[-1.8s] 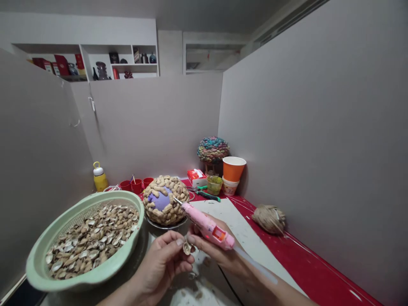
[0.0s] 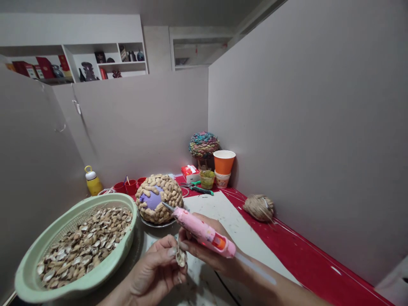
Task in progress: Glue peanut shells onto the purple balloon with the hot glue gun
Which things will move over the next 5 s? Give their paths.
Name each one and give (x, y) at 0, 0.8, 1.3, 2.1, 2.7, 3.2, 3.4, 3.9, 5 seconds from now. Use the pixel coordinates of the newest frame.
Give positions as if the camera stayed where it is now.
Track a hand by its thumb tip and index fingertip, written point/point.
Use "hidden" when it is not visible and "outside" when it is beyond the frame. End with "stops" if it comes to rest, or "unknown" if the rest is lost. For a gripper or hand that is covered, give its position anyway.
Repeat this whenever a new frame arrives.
pink hot glue gun: (204, 231) (209, 222) (203, 225) (190, 242) stops
peanut shell half: (180, 256) (173, 237) (157, 221) (155, 217) (156, 219) (156, 219) (156, 219) (156, 218) (154, 216)
left hand: (178, 250)/(177, 250) (172, 235)/(167, 235) (156, 226)/(154, 224) (153, 217)/(150, 213) (155, 220)/(153, 215) (155, 221)/(152, 215) (156, 221)/(153, 215) (155, 221)/(151, 216) (152, 217)/(148, 211)
right hand: (181, 249)/(185, 240) (188, 229)/(200, 233) (188, 230)/(203, 235) (179, 247)/(192, 246) (179, 248)/(190, 248) (180, 246)/(189, 246) stops

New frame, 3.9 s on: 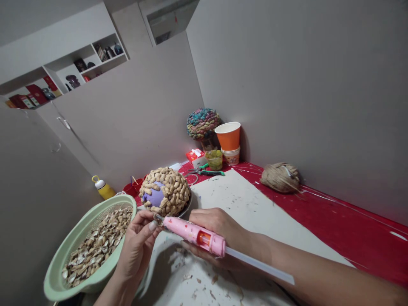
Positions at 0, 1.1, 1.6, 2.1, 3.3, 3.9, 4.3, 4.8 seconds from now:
left hand: (156, 222)/(152, 217) (152, 219)/(148, 213) (150, 220)/(147, 214) (148, 218)/(144, 211) (150, 218)/(146, 211) (154, 220)/(149, 214) (156, 223)/(151, 216) (158, 222)/(152, 216)

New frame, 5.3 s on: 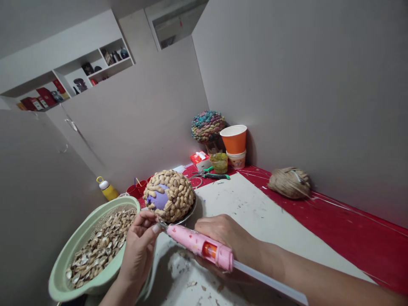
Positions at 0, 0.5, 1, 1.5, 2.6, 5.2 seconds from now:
left hand: (159, 224)/(154, 217) (155, 221)/(150, 214) (151, 221)/(147, 213) (161, 227)/(157, 219) (153, 223)/(148, 213) (149, 209)/(156, 206)

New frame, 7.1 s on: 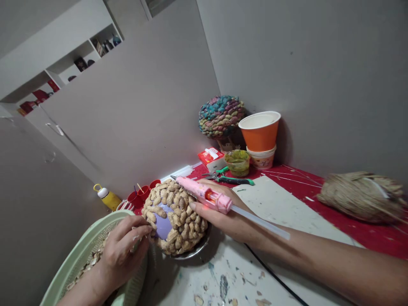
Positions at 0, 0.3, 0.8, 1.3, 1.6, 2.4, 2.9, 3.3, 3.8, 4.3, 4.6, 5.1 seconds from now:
pink hot glue gun: (204, 194) (204, 194) (205, 197) (211, 196) (210, 196) (214, 195) (186, 217) (160, 238) (164, 240) (180, 236) (176, 239) (169, 241)
purple balloon covered in peanut shells: (175, 218) (172, 218) (162, 228) (171, 226) (162, 232) (167, 228) (149, 242) (147, 247) (150, 238) (153, 240) (156, 233) (154, 233)
left hand: (144, 233)/(152, 232) (145, 232)/(148, 234) (142, 236)/(144, 233) (131, 266)/(135, 260) (142, 244)/(139, 228) (146, 236)/(147, 232) (145, 239)/(145, 237) (148, 244)/(145, 238) (153, 244)/(149, 232) (154, 242)/(155, 239) (155, 244)/(154, 237) (158, 243)/(155, 231)
right hand: (194, 202)/(195, 206) (193, 204)/(185, 199) (188, 207)/(190, 202) (195, 214)/(201, 211) (196, 214)/(199, 213) (197, 212)/(199, 204) unknown

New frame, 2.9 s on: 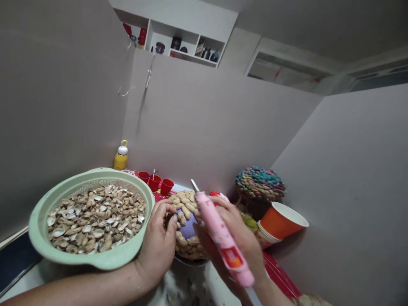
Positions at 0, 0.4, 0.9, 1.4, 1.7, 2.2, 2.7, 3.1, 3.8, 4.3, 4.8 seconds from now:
pink hot glue gun: (219, 230) (192, 227) (192, 231) (215, 240) (199, 238) (196, 235) (258, 227) (247, 219) stops
purple balloon covered in peanut shells: (189, 224) (185, 226) (190, 222) (192, 225) (193, 221) (192, 220) (195, 225) (199, 224) stops
left hand: (173, 216)/(178, 216) (173, 222)/(181, 217) (176, 225)/(185, 216) (177, 224)/(184, 224) (176, 226)/(185, 222) (179, 228)/(188, 218) (178, 224)/(176, 205) (181, 230)/(178, 205) (187, 215)/(180, 195) stops

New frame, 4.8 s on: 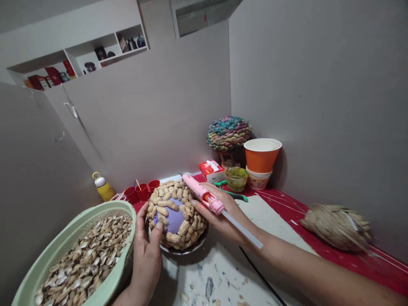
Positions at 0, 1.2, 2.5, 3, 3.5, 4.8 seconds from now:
pink hot glue gun: (203, 194) (209, 189) hidden hidden (220, 218) (220, 232)
small peanut shell piece: hidden hidden hidden (77, 249) (88, 250) (141, 237)
left hand: (157, 220)/(149, 203) (162, 247)/(143, 224) (74, 257)/(83, 244) (78, 253)/(87, 243) (93, 251)/(96, 247) (149, 241)/(143, 238)

